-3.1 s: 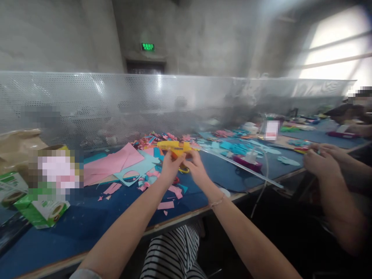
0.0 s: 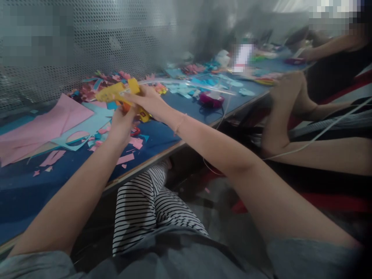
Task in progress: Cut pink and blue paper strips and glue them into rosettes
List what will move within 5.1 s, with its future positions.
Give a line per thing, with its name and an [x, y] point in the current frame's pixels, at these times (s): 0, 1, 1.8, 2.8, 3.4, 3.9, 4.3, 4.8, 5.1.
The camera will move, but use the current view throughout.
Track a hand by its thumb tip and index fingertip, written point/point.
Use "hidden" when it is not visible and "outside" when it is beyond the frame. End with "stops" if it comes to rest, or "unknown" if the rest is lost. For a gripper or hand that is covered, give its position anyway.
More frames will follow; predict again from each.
yellow hot glue gun: [121, 92] [113, 87] [115, 90] hidden [106, 100] [102, 98] [103, 101] stops
pink and blue paper rosette: [102, 138] [107, 141] [95, 143] stops
left hand: [138, 104]/[136, 105] [105, 142]/[101, 135] [128, 144]/[130, 139] [101, 122]/[96, 123] [83, 119]/[77, 119] [92, 118]/[88, 121] [92, 119]/[89, 121] stops
right hand: [121, 93]/[124, 94] [124, 99]/[128, 93] [125, 101]/[131, 96] unknown

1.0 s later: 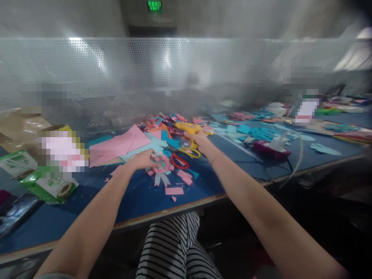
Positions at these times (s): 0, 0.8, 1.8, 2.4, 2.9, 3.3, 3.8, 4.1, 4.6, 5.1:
yellow hot glue gun: [189, 129] [190, 131] hidden [182, 137] [182, 136] [181, 137] [181, 138] [182, 138] [191, 132] [195, 146]
left hand: [159, 165]/[156, 158] [183, 174]/[185, 170] [165, 150]/[160, 149] [154, 144]/[149, 143] [159, 145]/[155, 146] [159, 146]/[155, 147] [159, 146]/[155, 147] stops

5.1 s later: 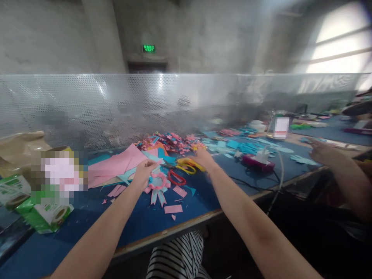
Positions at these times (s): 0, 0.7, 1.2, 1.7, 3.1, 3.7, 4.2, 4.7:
pink and blue paper rosette: [158, 183] [158, 183] [159, 184] [155, 180] [163, 168] [160, 162] [161, 162] [159, 156]
small pink paper strip: [158, 163] [164, 164] [170, 156] [171, 155] [169, 156] [172, 153] [172, 154] [175, 150]
left hand: [160, 164]/[156, 165] [164, 164]/[160, 166] [154, 181]/[150, 183] [148, 174]/[146, 175] [162, 167]/[157, 161] [156, 163]/[152, 153] [155, 158]/[151, 153] [157, 161]/[154, 159]
right hand: [187, 156]/[195, 159] [164, 165]/[166, 165] [171, 158]/[174, 159] [171, 158]/[175, 159] [170, 160]/[171, 161] [174, 156]/[176, 156] [169, 161]/[173, 161] [174, 153]/[177, 153]

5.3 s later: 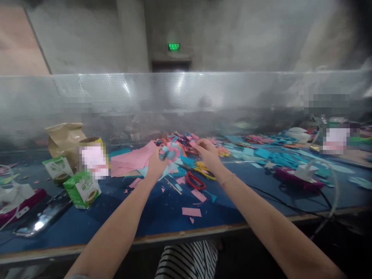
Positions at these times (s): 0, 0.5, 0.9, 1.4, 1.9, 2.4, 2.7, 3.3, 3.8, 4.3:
pink and blue paper rosette: [171, 153] [170, 150] [171, 153] [171, 157] [170, 158] [170, 153] [168, 153] [165, 147] stops
small pink paper strip: [194, 144] [179, 145] [176, 147] hidden hidden hidden hidden hidden hidden hidden
left hand: [167, 157]/[165, 149] [163, 158]/[168, 154] [166, 161]/[171, 158] [166, 161]/[169, 157] [170, 160]/[169, 157] [173, 158]/[171, 156] [172, 158]/[171, 156] [164, 155]/[166, 159] stops
right hand: [193, 145]/[196, 146] [184, 146]/[179, 146] [182, 150]/[177, 147] [179, 153]/[175, 153] [178, 158]/[172, 155] [176, 159]/[171, 146] [175, 157]/[169, 147] [177, 158]/[169, 150] [177, 159]/[169, 154] [177, 159]/[169, 155]

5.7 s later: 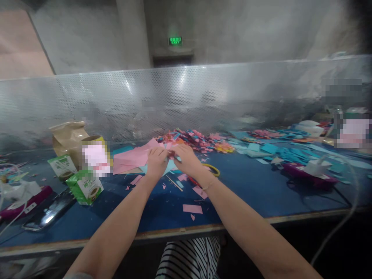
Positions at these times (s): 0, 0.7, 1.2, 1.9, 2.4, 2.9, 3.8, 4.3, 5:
pink and blue paper rosette: [169, 148] [169, 150] [169, 148] [170, 154] [172, 155] [172, 156] [174, 155] [175, 176] [177, 179]
left hand: [168, 154]/[168, 157] [166, 154]/[168, 157] [168, 153]/[168, 156] [171, 152]/[169, 151] [165, 149]/[164, 150] [166, 149]/[165, 151] [162, 145]/[166, 148] [164, 168]/[161, 167] [166, 168]/[164, 165]
right hand: [176, 158]/[169, 152] [174, 159]/[168, 152] [177, 155]/[172, 150] [175, 153]/[177, 144] [179, 154]/[177, 145] [179, 154]/[175, 147] [182, 151]/[179, 145] [175, 166]/[179, 169] [196, 175]/[196, 168]

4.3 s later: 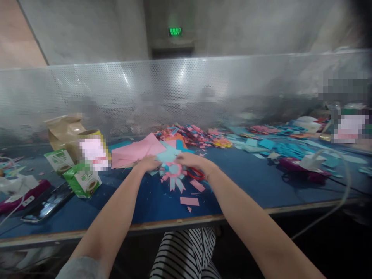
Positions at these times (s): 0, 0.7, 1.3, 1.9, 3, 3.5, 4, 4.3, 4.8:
scissors with red and yellow handles: [196, 172] [201, 170] [199, 161] [198, 152] [194, 137] [195, 139] [199, 141] [204, 137] [204, 138]
light blue sheet with a round hole: [165, 156] [166, 154] [167, 144] [169, 147] [173, 146] [170, 135] [166, 137] [172, 128] [171, 128]
large pink paper sheet: [135, 151] [138, 149] [123, 151] stops
left hand: [162, 163]/[159, 162] [165, 162]/[162, 159] [162, 149]/[162, 150] [168, 152]/[169, 152] [161, 144]/[160, 148] [148, 139]/[148, 138] [136, 132]/[137, 133] [144, 138]/[149, 140] unknown
right hand: [173, 161]/[177, 163] [193, 169]/[194, 163] unknown

